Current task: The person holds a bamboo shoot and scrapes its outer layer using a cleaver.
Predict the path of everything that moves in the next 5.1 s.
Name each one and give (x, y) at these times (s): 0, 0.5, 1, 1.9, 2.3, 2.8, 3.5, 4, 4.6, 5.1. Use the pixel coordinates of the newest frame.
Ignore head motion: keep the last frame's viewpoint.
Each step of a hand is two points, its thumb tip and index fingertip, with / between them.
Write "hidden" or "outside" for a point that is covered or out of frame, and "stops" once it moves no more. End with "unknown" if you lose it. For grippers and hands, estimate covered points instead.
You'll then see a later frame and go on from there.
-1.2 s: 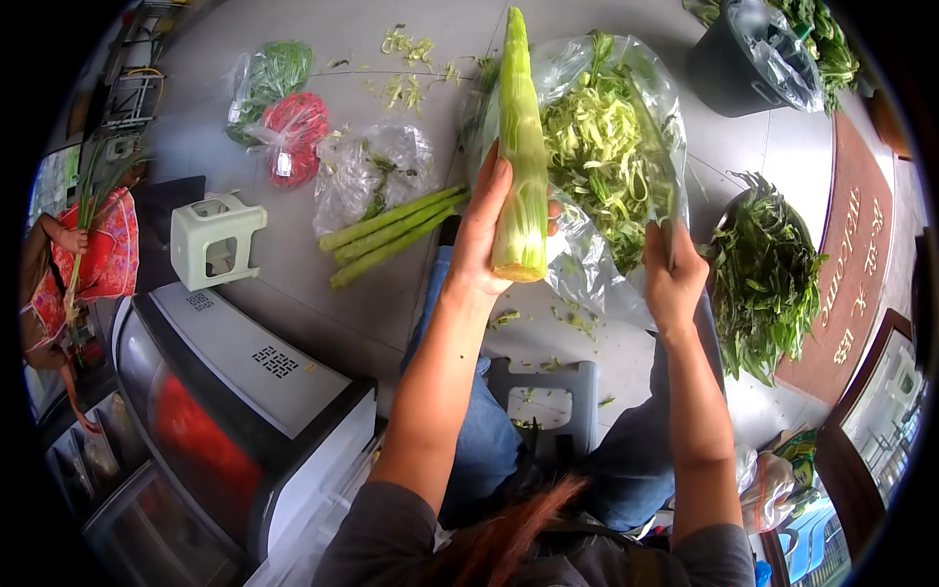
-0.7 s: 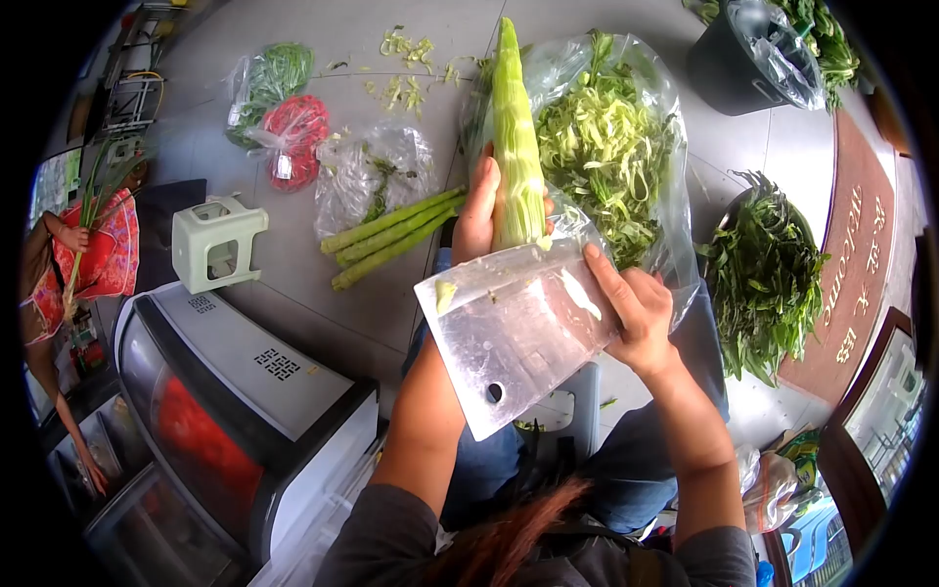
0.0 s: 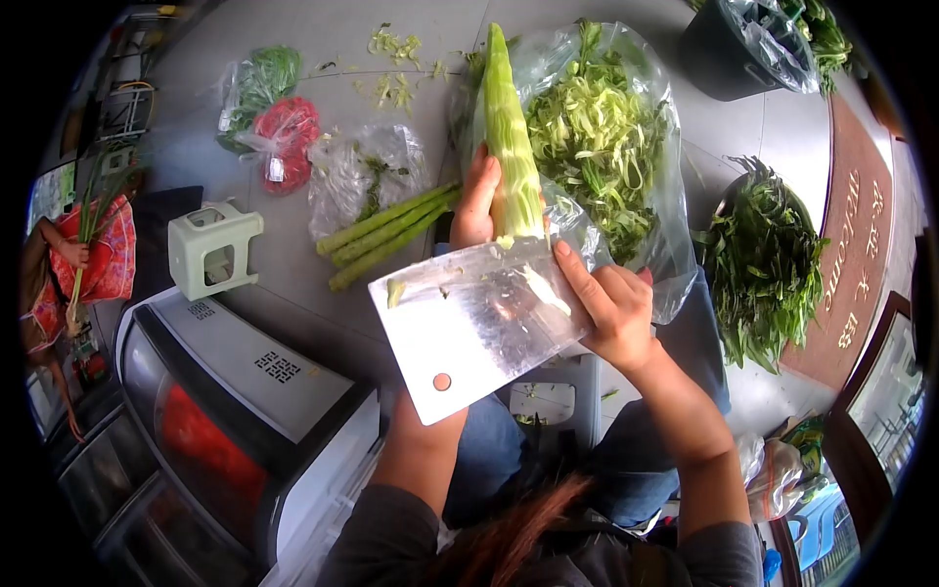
long tapered pale green vegetable stalk: (511, 154) (506, 152) (509, 157) (519, 171) (563, 183) (552, 167) (489, 145) (454, 100) (547, 409) outside
steel cleaver with brown handle: (481, 323) (484, 288) (486, 306) (631, 143) (695, 135) (729, 130) (649, 151) (654, 215) (720, 483) outside
left hand: (483, 157)/(516, 154) (476, 162)/(520, 179) (478, 158)/(526, 178) (505, 167)/(521, 158) (550, 178)/(568, 159) (521, 167)/(560, 170) (471, 154)/(513, 159) (427, 130)/(483, 127) (518, 432)/(584, 435) (425, 583)/(503, 580)
right hand: (572, 292)/(560, 245) (577, 280)/(568, 231) (575, 282)/(567, 237) (599, 237)/(604, 211) (590, 237)/(594, 226) (666, 197)/(662, 201) (627, 225)/(632, 253) (660, 265)/(671, 284) (694, 511)/(670, 528) outside

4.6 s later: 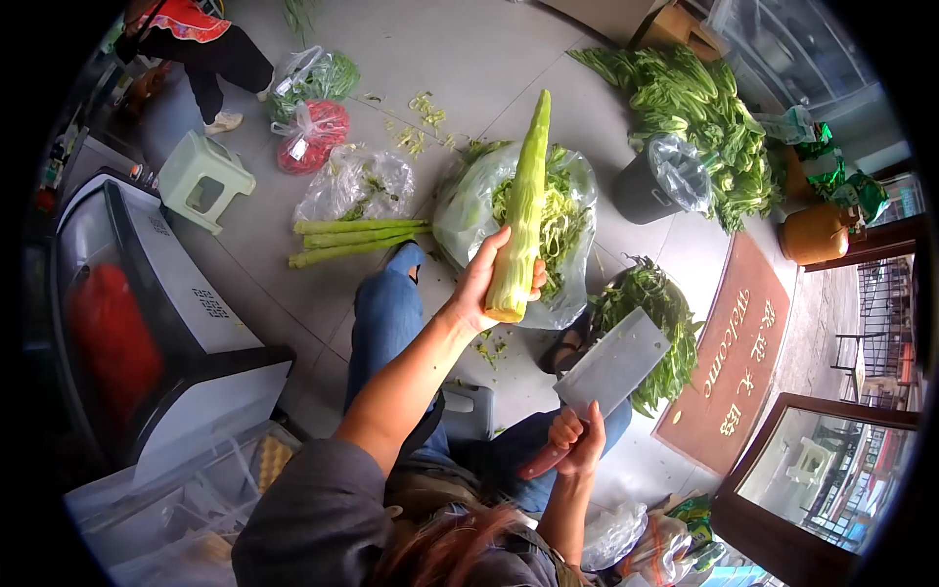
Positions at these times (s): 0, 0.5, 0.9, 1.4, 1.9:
long tapered pale green vegetable stalk: (525, 213) (481, 276) (416, 290) (443, 256) (516, 278)
steel cleaver with brown handle: (613, 367) (634, 405) (383, 435) (392, 421) (466, 391)
left hand: (507, 229)/(535, 242) (442, 290)/(491, 309) (383, 308)/(433, 356) (403, 286)/(450, 310) (481, 291)/(510, 316)
right hand: (598, 402)/(581, 421) (562, 436)/(557, 439) (455, 480)/(438, 441) (466, 460)/(444, 410) (515, 436)/(524, 387)

